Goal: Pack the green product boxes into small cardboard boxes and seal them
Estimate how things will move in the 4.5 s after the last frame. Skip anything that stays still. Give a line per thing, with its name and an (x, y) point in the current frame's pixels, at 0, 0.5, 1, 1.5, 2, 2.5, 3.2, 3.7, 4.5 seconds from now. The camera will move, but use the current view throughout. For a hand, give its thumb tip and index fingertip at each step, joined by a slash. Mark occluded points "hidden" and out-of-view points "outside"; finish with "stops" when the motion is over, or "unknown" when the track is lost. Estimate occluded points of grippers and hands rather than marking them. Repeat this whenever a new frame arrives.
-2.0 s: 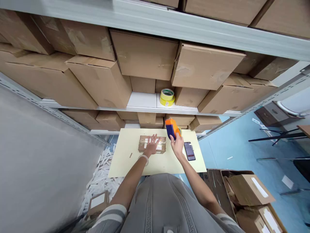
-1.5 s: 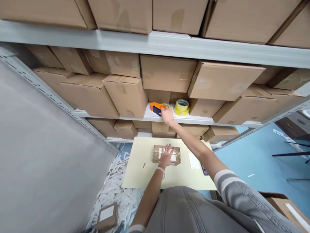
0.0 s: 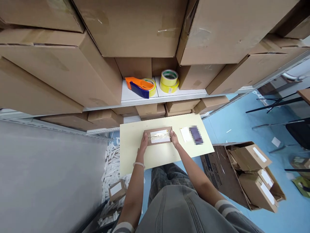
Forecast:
small sealed cardboard box: (158, 136) (164, 147) (187, 172) (174, 154) (161, 139) (159, 134) (158, 140) stops
left hand: (146, 133)/(146, 132) (146, 147)/(152, 143) (160, 199)/(166, 180) (146, 171)/(151, 162) (139, 141)/(140, 138) (147, 142)/(143, 138) (143, 151)/(144, 149) (140, 150)/(141, 151) (187, 140)/(182, 136)
right hand: (171, 130)/(168, 132) (181, 139)/(175, 138) (214, 164)/(202, 162) (197, 154)/(196, 143) (184, 137)/(179, 135) (175, 139)/(176, 139) (176, 148)/(174, 141) (176, 147)/(175, 140) (190, 143)/(190, 136)

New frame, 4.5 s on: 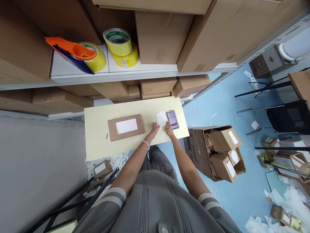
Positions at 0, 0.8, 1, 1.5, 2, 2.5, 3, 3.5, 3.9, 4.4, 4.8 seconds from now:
strip of white shipping labels: (161, 118) (162, 119) (162, 118) (162, 119) (158, 118) (132, 110) (72, 132) (90, 115) (71, 133) (5, 218) (5, 210)
left hand: (160, 126)/(157, 122) (159, 124)/(159, 121) (159, 124)/(160, 121) (161, 124)/(160, 123) (158, 117)/(156, 116) (118, 102)/(119, 100) outside (32, 113)/(39, 110) (66, 112)/(74, 103) (70, 149)/(74, 145) (48, 144)/(51, 148)
right hand: (165, 128)/(166, 121) (166, 132)/(161, 129) (164, 133)/(161, 126) (164, 129)/(163, 126) (164, 122)/(164, 120) (157, 121)/(159, 121) (156, 128)/(158, 127) (150, 114)/(151, 115) (101, 115)/(107, 115) (57, 149)/(76, 146) (66, 140)/(86, 140)

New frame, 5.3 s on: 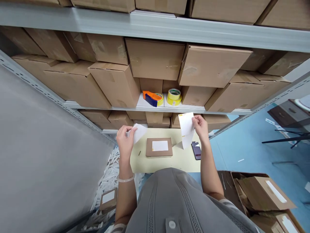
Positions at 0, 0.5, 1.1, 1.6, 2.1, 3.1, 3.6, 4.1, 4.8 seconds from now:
strip of white shipping labels: (186, 129) (189, 134) (189, 141) (186, 144) (185, 148) stops
single white shipping label: (139, 133) (140, 142) (144, 142) (144, 143) (150, 142) (157, 126) (159, 129) (140, 136) (94, 169)
left hand: (135, 128)/(134, 131) (136, 137)/(135, 139) (140, 137)/(139, 139) (140, 138)/(139, 140) (146, 135)/(146, 136) (155, 133)/(160, 126) (157, 135)/(161, 129) (139, 142)/(142, 136) (95, 171)/(99, 166)
right hand: (193, 118)/(192, 120) (198, 124)/(197, 125) (195, 129)/(194, 130) (192, 136)/(191, 138) (185, 134)/(185, 132) (160, 129)/(156, 131) (159, 131)/(157, 133) (140, 138)/(139, 141) (94, 171)/(95, 175)

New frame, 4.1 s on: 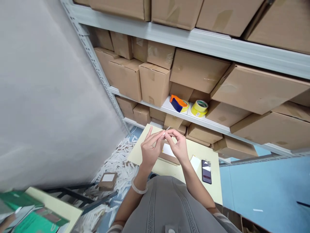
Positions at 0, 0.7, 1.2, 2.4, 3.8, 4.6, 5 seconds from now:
single white shipping label: (166, 132) (124, 144) (72, 158) (56, 169) (179, 132) (171, 148) (171, 150)
left hand: (163, 137)/(167, 132) (124, 146)/(127, 144) (47, 171)/(58, 170) (24, 189)/(35, 187) unknown
right hand: (166, 134)/(163, 136) (125, 146)/(124, 149) (115, 142)/(116, 145) (105, 136)/(101, 132) (187, 138)/(187, 143) (178, 150)/(177, 153) (178, 152)/(177, 154)

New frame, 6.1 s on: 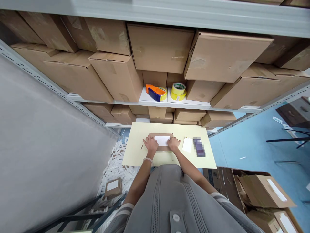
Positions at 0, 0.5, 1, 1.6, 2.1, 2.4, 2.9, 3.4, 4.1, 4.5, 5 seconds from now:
small sealed cardboard box: (161, 142) (161, 142) (162, 142) (162, 143) (172, 140) (180, 146) (196, 181) (202, 212) outside outside (292, 228)
single white shipping label: (162, 140) (162, 141) (162, 141) (162, 142) (172, 139) (179, 143) (194, 174) (200, 204) outside outside outside
left hand: (155, 141)/(154, 140) (155, 143)/(150, 141) (154, 144)/(149, 143) (154, 145)/(152, 144) (162, 141)/(158, 137) (172, 151)/(166, 146) (193, 196)/(184, 188) outside outside outside outside
right hand: (169, 141)/(171, 141) (169, 142)/(173, 143) (169, 143)/(176, 143) (170, 145)/(172, 147) (183, 145)/(185, 147) (196, 156)/(198, 156) (224, 200)/(223, 197) outside outside outside unknown

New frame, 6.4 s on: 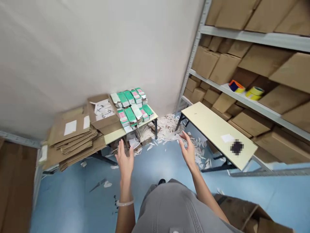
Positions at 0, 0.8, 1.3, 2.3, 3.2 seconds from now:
bunch of flat green and pink product boxes: (143, 113) (143, 113) (142, 112) (138, 110) (193, 111)
left hand: (132, 147)/(123, 140) (116, 119)/(109, 119) (122, 114)/(118, 115) (125, 113)/(123, 112) (190, 107)/(190, 104)
right hand: (182, 141)/(183, 132) (143, 104)/(145, 99) (134, 113)/(135, 108) (136, 106)/(139, 101) (195, 106)/(197, 106)

